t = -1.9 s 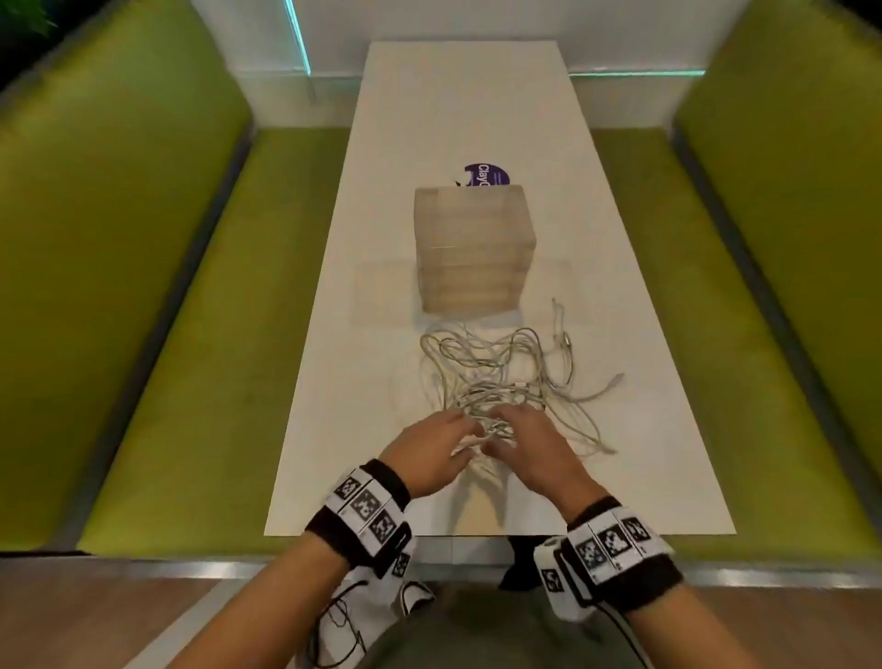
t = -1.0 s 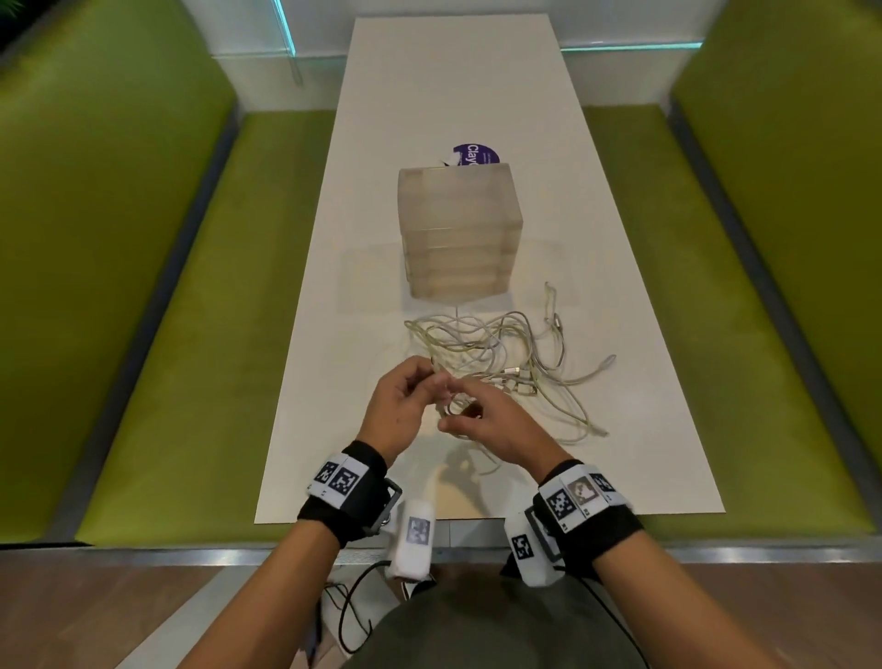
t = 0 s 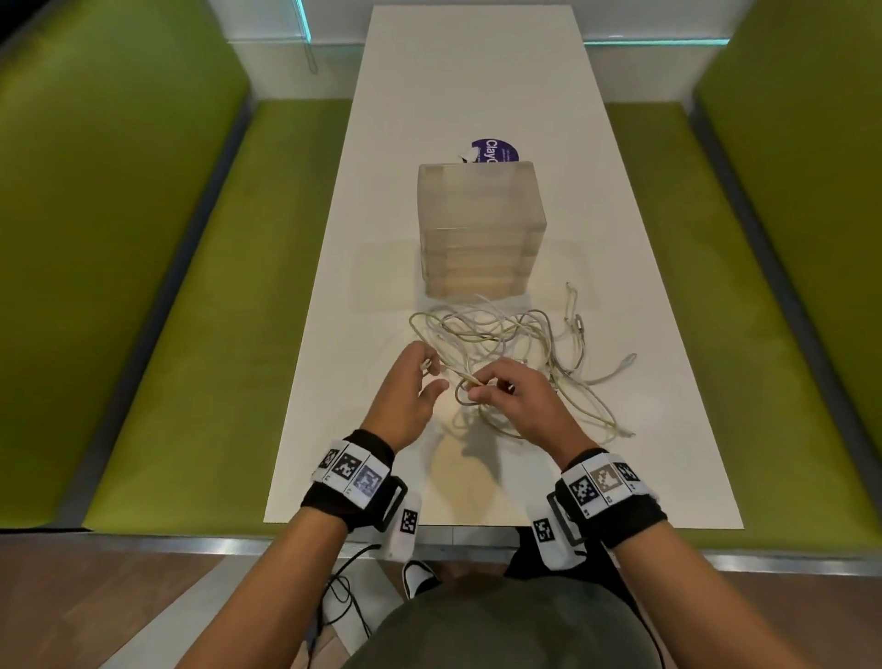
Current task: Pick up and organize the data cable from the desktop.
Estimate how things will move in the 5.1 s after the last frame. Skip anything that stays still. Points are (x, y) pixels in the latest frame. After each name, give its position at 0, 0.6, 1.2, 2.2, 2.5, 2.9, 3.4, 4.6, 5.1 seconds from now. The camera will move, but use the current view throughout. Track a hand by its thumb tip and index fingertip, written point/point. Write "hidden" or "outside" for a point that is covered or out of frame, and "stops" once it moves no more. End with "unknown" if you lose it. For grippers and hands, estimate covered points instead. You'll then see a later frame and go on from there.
tangle of white and beige data cables: (503, 352) (511, 350) (506, 342) (510, 343) (507, 343) (501, 346) (495, 351) (497, 379) (498, 375)
left hand: (444, 380)/(439, 369) (440, 324)/(450, 335) (479, 368)/(469, 380) (454, 337)/(469, 345) (452, 332)/(468, 343) (453, 326)/(470, 337) (435, 322)/(453, 334) (405, 401)/(430, 405) (415, 417)/(433, 419)
right hand: (468, 391)/(470, 392) (461, 409)/(471, 404) (475, 375)/(485, 379) (458, 371)/(466, 365) (467, 378)/(465, 362) (477, 360)/(480, 343) (491, 362)/(493, 350) (462, 556)/(431, 539) (512, 431)/(504, 429)

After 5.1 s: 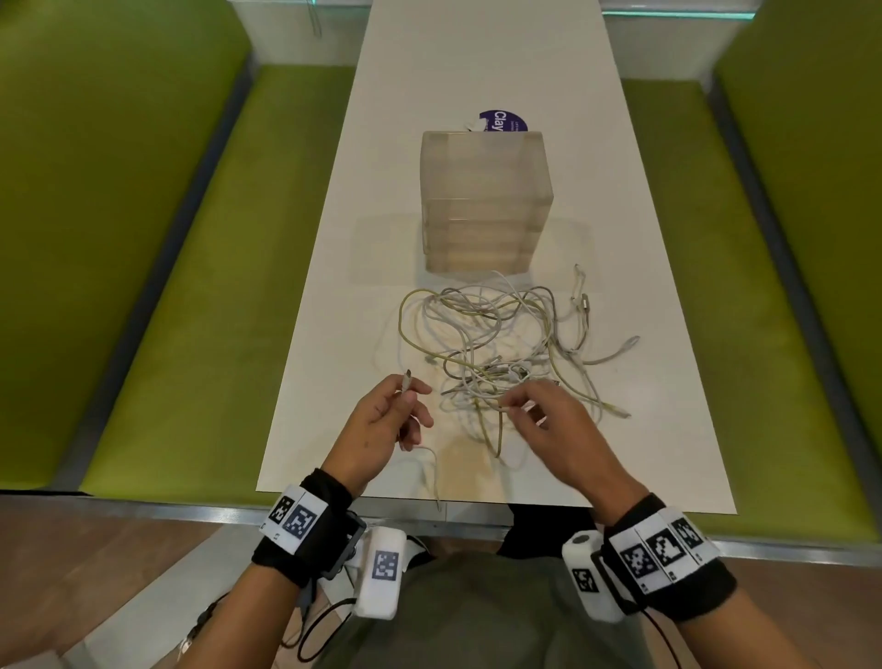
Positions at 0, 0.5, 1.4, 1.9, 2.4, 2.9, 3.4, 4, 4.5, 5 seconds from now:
tangle of white and beige data cables: (496, 352) (501, 351) (507, 351) (492, 348) (489, 348) (496, 355) (487, 358) (484, 354) (486, 356) (476, 333)
left hand: (410, 390)/(429, 393) (494, 411)/(513, 416) (480, 357)/(502, 359) (465, 340)/(486, 331) (459, 327)/(485, 341) (292, 231)/(319, 246) (502, 314)/(505, 331) (346, 245)/(372, 269) (481, 310)/(477, 321) (419, 253)/(433, 278)
right hand: (509, 408)/(500, 406) (571, 380)/(554, 372) (550, 335)/(539, 315) (492, 371)/(509, 394) (476, 368)/(456, 364) (580, 300)/(565, 313) (493, 358)/(489, 367) (507, 346)/(506, 345) (498, 311)/(478, 311) (488, 325)/(500, 341)

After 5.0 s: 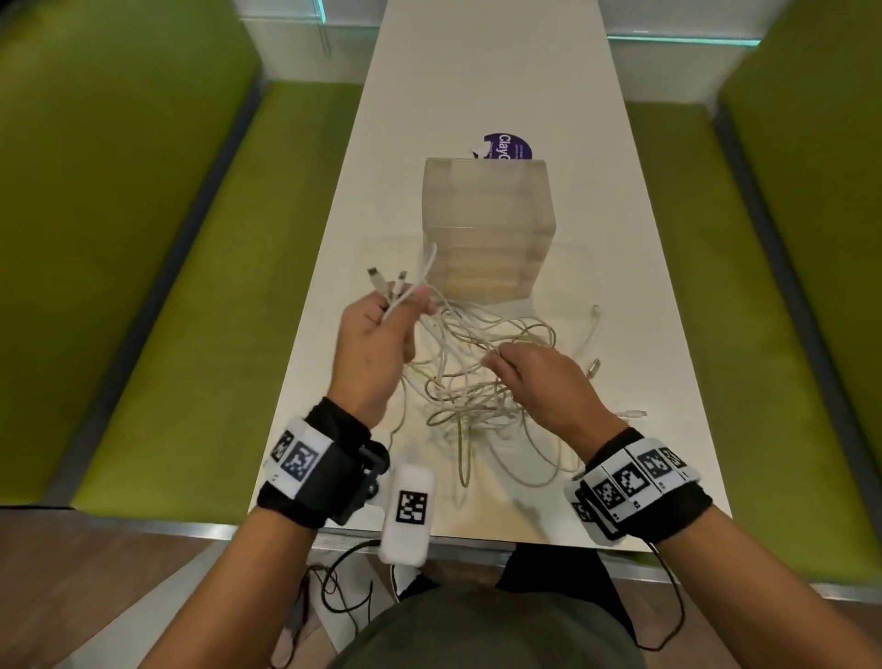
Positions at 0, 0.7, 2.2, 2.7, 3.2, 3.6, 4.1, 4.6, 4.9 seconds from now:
tangle of white and beige data cables: (475, 370) (487, 385) (487, 374) (487, 375) (491, 373) (494, 382) (495, 386) (492, 381) (488, 382)
left hand: (418, 289)/(431, 315) (490, 360)/(489, 356) (481, 323)/(473, 334) (453, 313)/(453, 319) (485, 447)/(482, 450) (406, 387)/(418, 402) (383, 383)/(399, 403) (376, 376)/(396, 397) (361, 377)/(383, 404)
right hand: (488, 359)/(500, 375) (500, 355)/(479, 357) (500, 366)/(506, 364) (542, 380)/(520, 367) (477, 458)/(455, 385) (467, 498)/(465, 496) (457, 524)/(453, 513) (439, 516)/(415, 473) (452, 535)/(433, 509)

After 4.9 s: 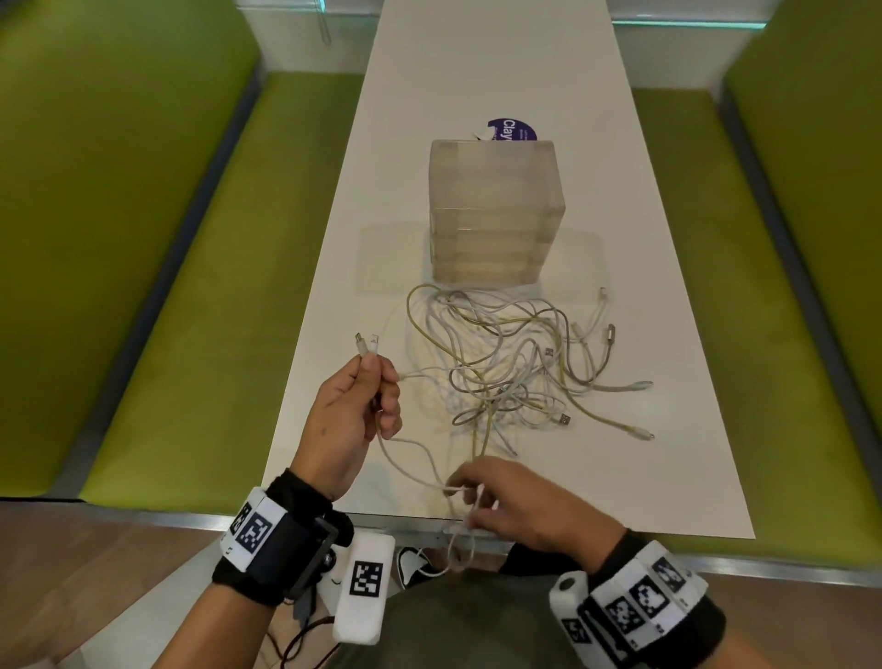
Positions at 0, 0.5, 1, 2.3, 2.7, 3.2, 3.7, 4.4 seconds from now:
left hand: (371, 358)/(394, 383) (417, 365)/(425, 389) (449, 402)/(436, 426) (421, 317)/(446, 331) (364, 266)/(396, 281) (532, 367)/(533, 369) (421, 280)/(419, 296) (491, 348)/(489, 361)
right hand: (464, 516)/(444, 491) (472, 445)/(498, 441) (518, 425)/(508, 396) (483, 367)/(494, 387) (548, 327)/(536, 328) (524, 347)/(509, 341) (514, 343)/(524, 353) (494, 350)/(502, 357)

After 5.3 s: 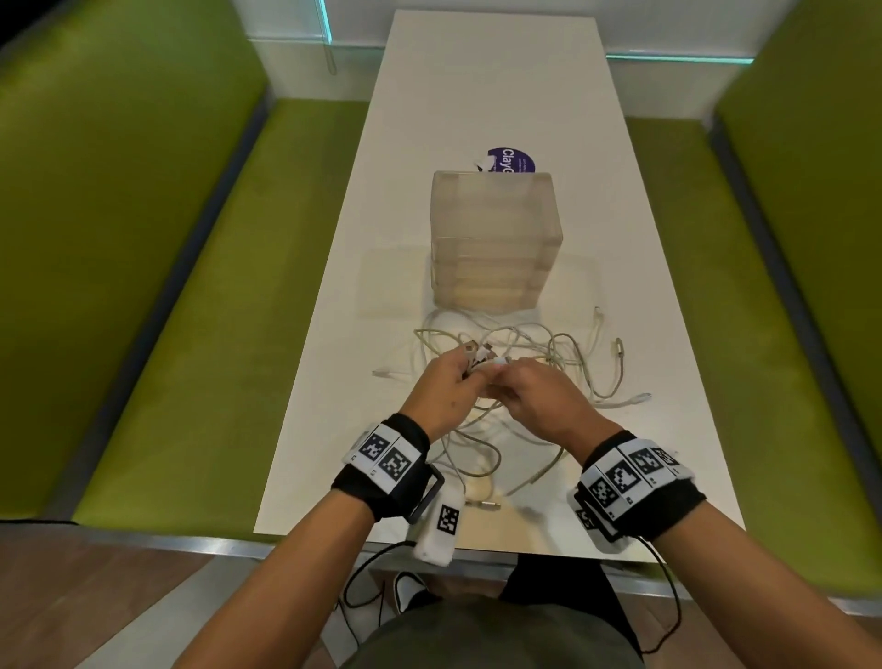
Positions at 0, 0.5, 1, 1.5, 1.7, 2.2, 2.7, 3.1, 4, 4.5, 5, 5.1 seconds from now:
tangle of white and beige data cables: (496, 386) (484, 379) (498, 372) (492, 375) (490, 372) (506, 377) (499, 376) (502, 386) (518, 397) stops
left hand: (498, 361)/(494, 381) (431, 329)/(439, 352) (493, 355)/(478, 375) (452, 331)/(432, 362) (451, 325)/(436, 363) (507, 359)/(493, 364) (485, 336)/(478, 353) (477, 396)/(459, 409) (442, 364)/(460, 363) (440, 369)/(454, 381) (437, 370)/(455, 383) (430, 371)/(447, 385)
right hand: (481, 385)/(475, 383) (514, 367)/(507, 367) (500, 368)/(504, 369) (522, 366)/(521, 366) (529, 364)/(525, 368) (514, 358)/(503, 363) (513, 361)/(510, 368) (506, 403)/(489, 323) (471, 525)/(478, 507) (471, 609)/(437, 544) (456, 536)/(439, 548) (453, 500)/(440, 507)

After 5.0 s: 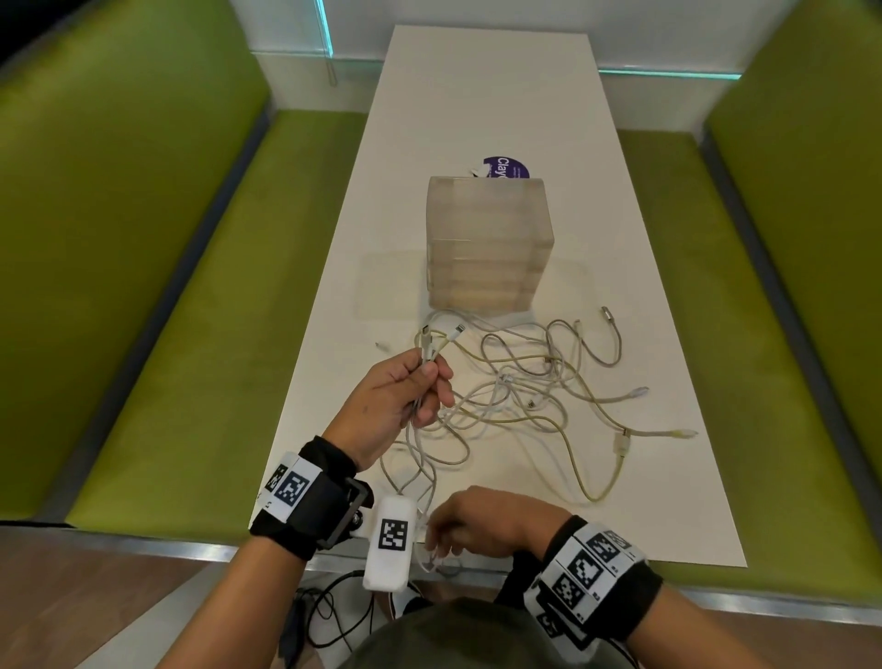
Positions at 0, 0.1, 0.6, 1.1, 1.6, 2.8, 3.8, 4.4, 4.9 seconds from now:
tangle of white and beige data cables: (510, 389) (509, 388) (517, 390) (512, 387) (508, 380) (495, 377) (489, 376) (494, 373) (482, 371)
left hand: (430, 365)/(448, 377) (423, 366)/(440, 380) (421, 373)/(418, 391) (415, 363)/(439, 376) (404, 323)/(426, 343) (462, 362)/(461, 370) (477, 370)/(474, 384) (471, 364)/(456, 377) (389, 303)/(384, 329)
right hand: (449, 532)/(432, 544) (446, 496)/(433, 504) (425, 483)/(423, 474) (471, 381)/(469, 386) (462, 396)/(464, 415) (473, 389)/(473, 408) (480, 368)/(486, 392) (474, 386)/(468, 403) (512, 385)/(508, 404)

